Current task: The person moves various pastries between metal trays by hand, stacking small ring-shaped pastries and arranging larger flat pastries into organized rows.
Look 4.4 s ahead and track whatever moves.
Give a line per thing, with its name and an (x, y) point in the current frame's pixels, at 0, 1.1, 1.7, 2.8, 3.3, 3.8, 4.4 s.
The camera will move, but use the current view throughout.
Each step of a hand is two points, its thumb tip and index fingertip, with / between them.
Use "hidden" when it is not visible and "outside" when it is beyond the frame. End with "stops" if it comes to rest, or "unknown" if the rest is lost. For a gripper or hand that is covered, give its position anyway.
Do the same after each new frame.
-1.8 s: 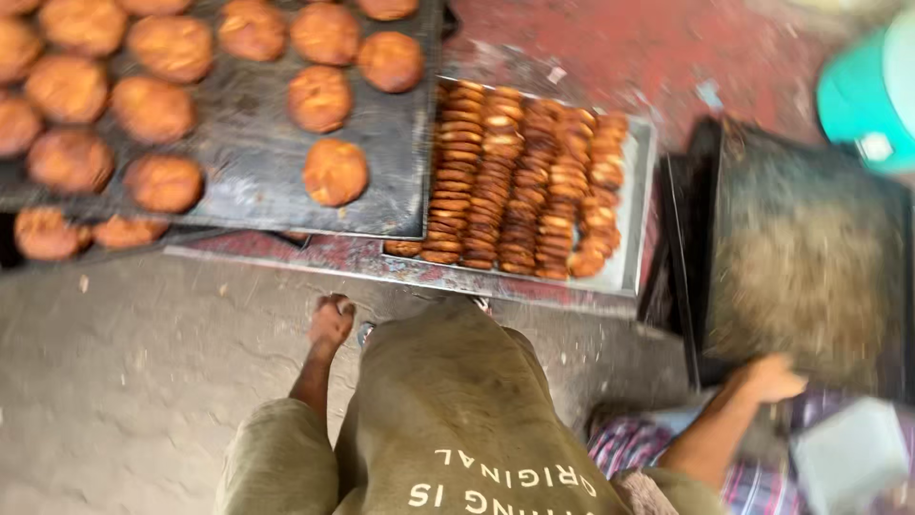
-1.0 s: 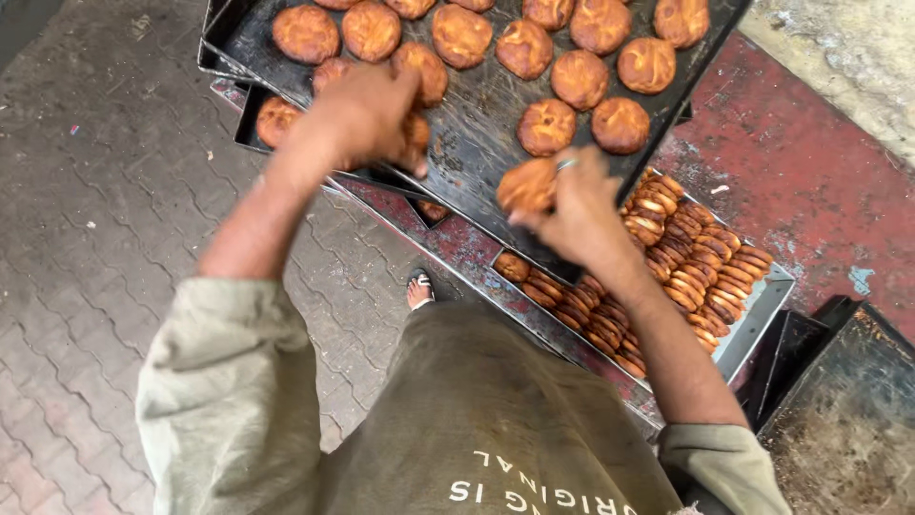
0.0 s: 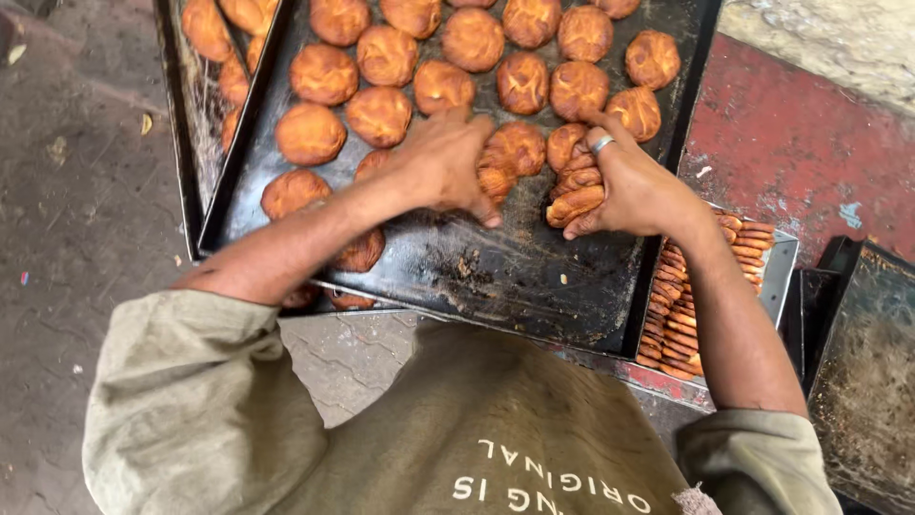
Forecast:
stack of round brown pastries: (575, 186) (527, 225) (674, 323) (715, 309) (729, 293) stops
small bunch of brown pastries: hidden hidden hidden (793, 426) (752, 381) (740, 409) (740, 409)
left hand: (495, 225)/(482, 128) (596, 142)/(597, 138) (732, 403)/(721, 390) (755, 393)/(778, 383) (767, 325)/(806, 300) (719, 340)/(757, 291) (748, 324)/(749, 282)
right hand: (572, 240)/(582, 145) (515, 278)/(597, 160) (684, 346)/(753, 285) (805, 430)/(834, 407) (742, 390)/(790, 349) (767, 351)/(814, 324) (709, 328)/(750, 304)

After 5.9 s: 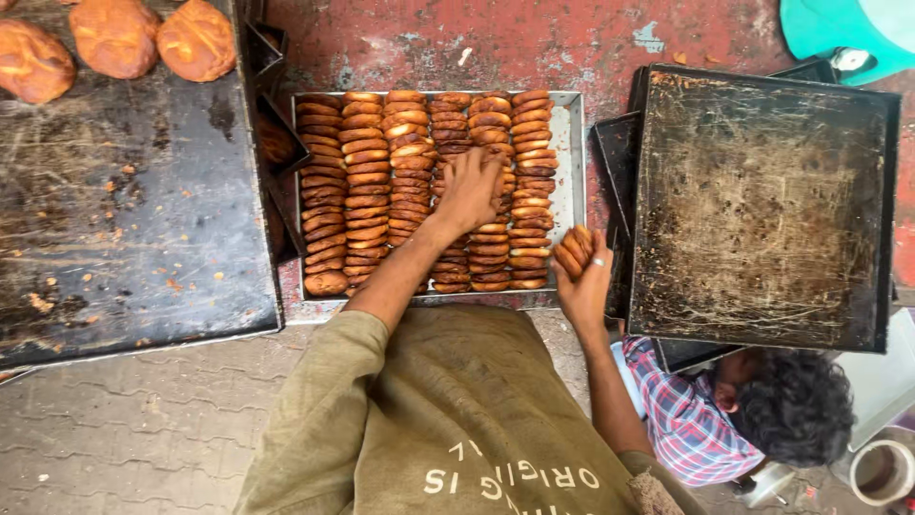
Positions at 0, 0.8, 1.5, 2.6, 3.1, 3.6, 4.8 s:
stack of round brown pastries: (479, 179) (482, 183) (496, 169) (281, 236) (4, 272) (507, 115) (409, 177)
small bunch of brown pastries: (575, 250) (584, 106) (539, 94) stops
small stack of round pastries: hidden hidden hidden hidden hidden (135, 82) (106, 195)
left hand: (489, 196)/(498, 158) (490, 188)/(474, 166) (504, 176)/(489, 159) (164, 75)/(134, 29) outside unknown
right hand: (557, 257)/(601, 224) (564, 120)/(615, 98) (527, 170)/(522, 159) (293, 252)/(290, 204) (110, 279)/(56, 193) (490, 133)/(533, 101) (145, 228)/(116, 145)

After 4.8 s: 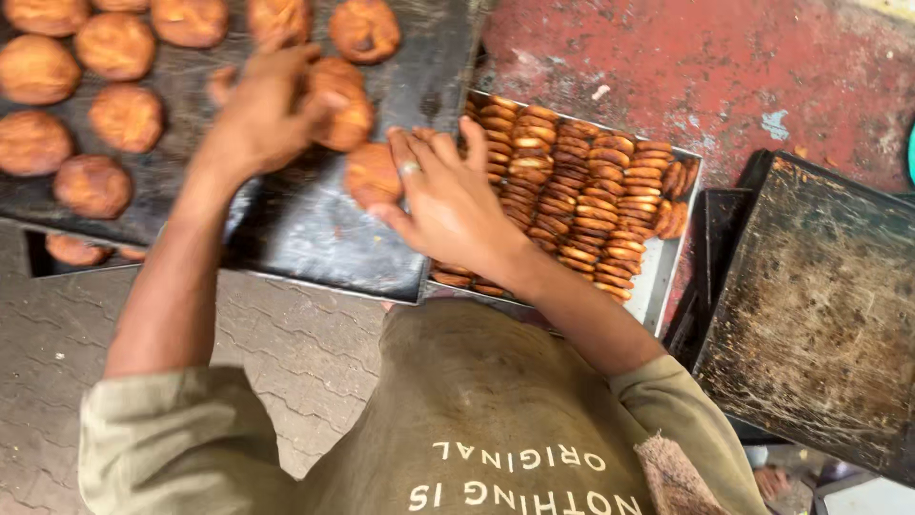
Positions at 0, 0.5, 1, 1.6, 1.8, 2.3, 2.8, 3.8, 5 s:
small stack of round pastries: (373, 175) (389, 197) (684, 215) (685, 214) (671, 292) (671, 292) hidden hidden hidden
small stack of round pastries: hidden hidden (314, 146) (336, 172) (351, 136) (418, 201) (744, 245) (670, 257) (629, 282)
left hand: (337, 109)/(319, 52) (391, 76)/(386, 68) (412, 85)/(398, 20) (362, 211)/(323, 152) (379, 188)/(342, 108) (410, 131)/(421, 132) (436, 217)/(410, 192) (219, 113)/(195, 64) (579, 341)/(580, 289)
right hand: (395, 208)/(407, 141) (377, 230)/(395, 158) (653, 221)/(715, 207) (666, 188)/(738, 185) (488, 173)/(518, 115) (406, 249)/(406, 175) (695, 255)/(771, 234) (593, 205)/(661, 172) (597, 309)/(635, 269)

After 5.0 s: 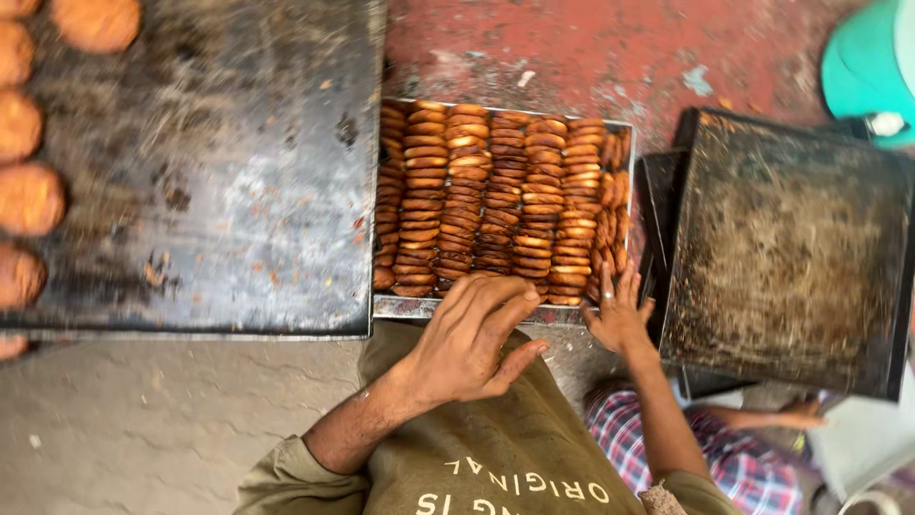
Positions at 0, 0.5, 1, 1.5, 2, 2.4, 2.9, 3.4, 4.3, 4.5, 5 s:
large black baking tray: (179, 136) (179, 136) (179, 136) (179, 136) (179, 136) (179, 136) (179, 136) (179, 136) (179, 136) (179, 136) (5, 211)
thick stack of round pastries: hidden outside (34, 328) (17, 258) (11, 297) outside (45, 300) (145, 172) (60, 313) (128, 298) (432, 254)
handful of round brown pastries: hidden outside outside outside outside outside (20, 247) (83, 212) hidden hidden hidden
left hand: (541, 343)/(529, 294) (124, 340)/outside (22, 288)/outside (21, 248)/outside (24, 221)/outside (23, 241)/outside (56, 274)/(19, 204) (131, 253)/(89, 164) (140, 203)/(175, 186) (71, 284)/(84, 195) (259, 322)/(248, 278)
right hand: (579, 306)/(610, 261) (385, 300)/(382, 276) (124, 328)/(86, 291) (80, 286)/(70, 183) (106, 322)/(93, 233) (66, 331)/(69, 269) (113, 309)/(124, 237) (195, 206)/(170, 120) (103, 352)/(98, 224) (198, 344)/(216, 236) (420, 282)/(453, 223)

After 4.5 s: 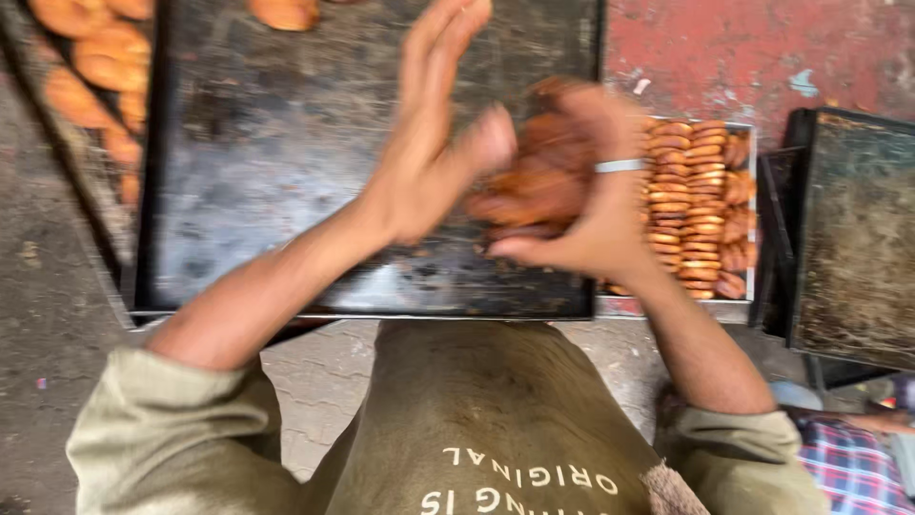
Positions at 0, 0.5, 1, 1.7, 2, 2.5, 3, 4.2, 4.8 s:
large black baking tray: (365, 107) (350, 107) (544, 65) stops
thick stack of round pastries: (540, 172) (639, 194) (665, 174) (721, 197) (721, 197) (721, 197) (746, 164) (686, 157) (769, 140)
left hand: (486, 157)/(479, 73) (521, 246)/(513, 200) (563, 175)/(512, 170) (604, 142)/(545, 120) (573, 142)/(531, 141) (584, 145)/(551, 142) (656, 190)/(640, 168) (652, 187)/(639, 143) (651, 141)/(641, 134)
right hand: (516, 251)/(585, 123) (597, 233)/(649, 166) (644, 221)/(655, 204) (620, 98)/(626, 75) (623, 104)/(620, 97) (618, 117)/(620, 90) (703, 206)/(698, 173) (642, 80)/(647, 24) (707, 91)/(712, 80)

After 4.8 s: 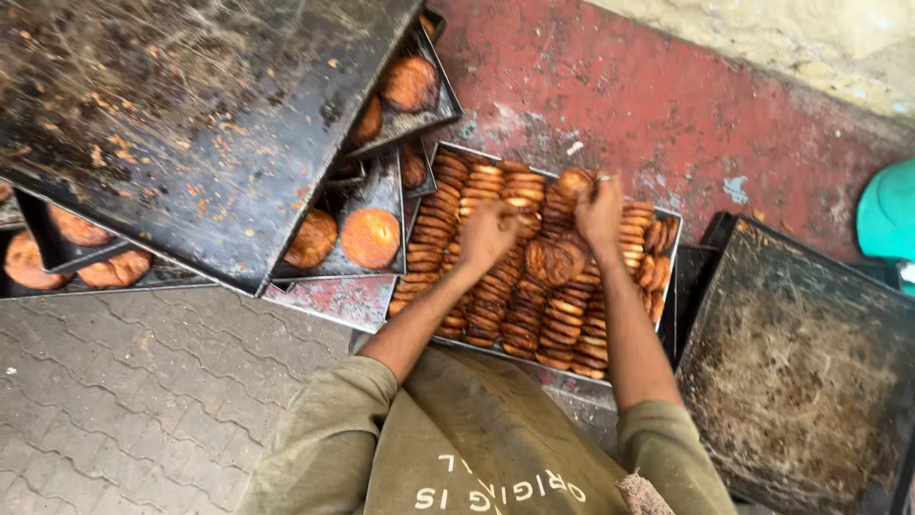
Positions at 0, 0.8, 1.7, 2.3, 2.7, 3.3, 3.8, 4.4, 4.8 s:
thick stack of round pastries: (558, 259) (558, 259) (588, 247) (597, 268) (607, 278) (609, 286) (589, 263) (586, 265) (616, 256)
left hand: (523, 223)/(519, 213) (549, 219)/(556, 191) (561, 255)/(559, 225) (610, 248)/(594, 212) (619, 250)/(599, 211) (579, 298)/(577, 275) (570, 239)/(573, 239) (613, 255)/(620, 236) (605, 260)/(618, 232)
right hand: (582, 190)/(588, 182) (591, 179)/(585, 172) (572, 268)/(587, 241) (639, 210)/(634, 194) (634, 212)/(628, 202) (629, 213)/(641, 183) (616, 249)/(610, 238) (650, 300)/(648, 282) (662, 232)/(662, 218)

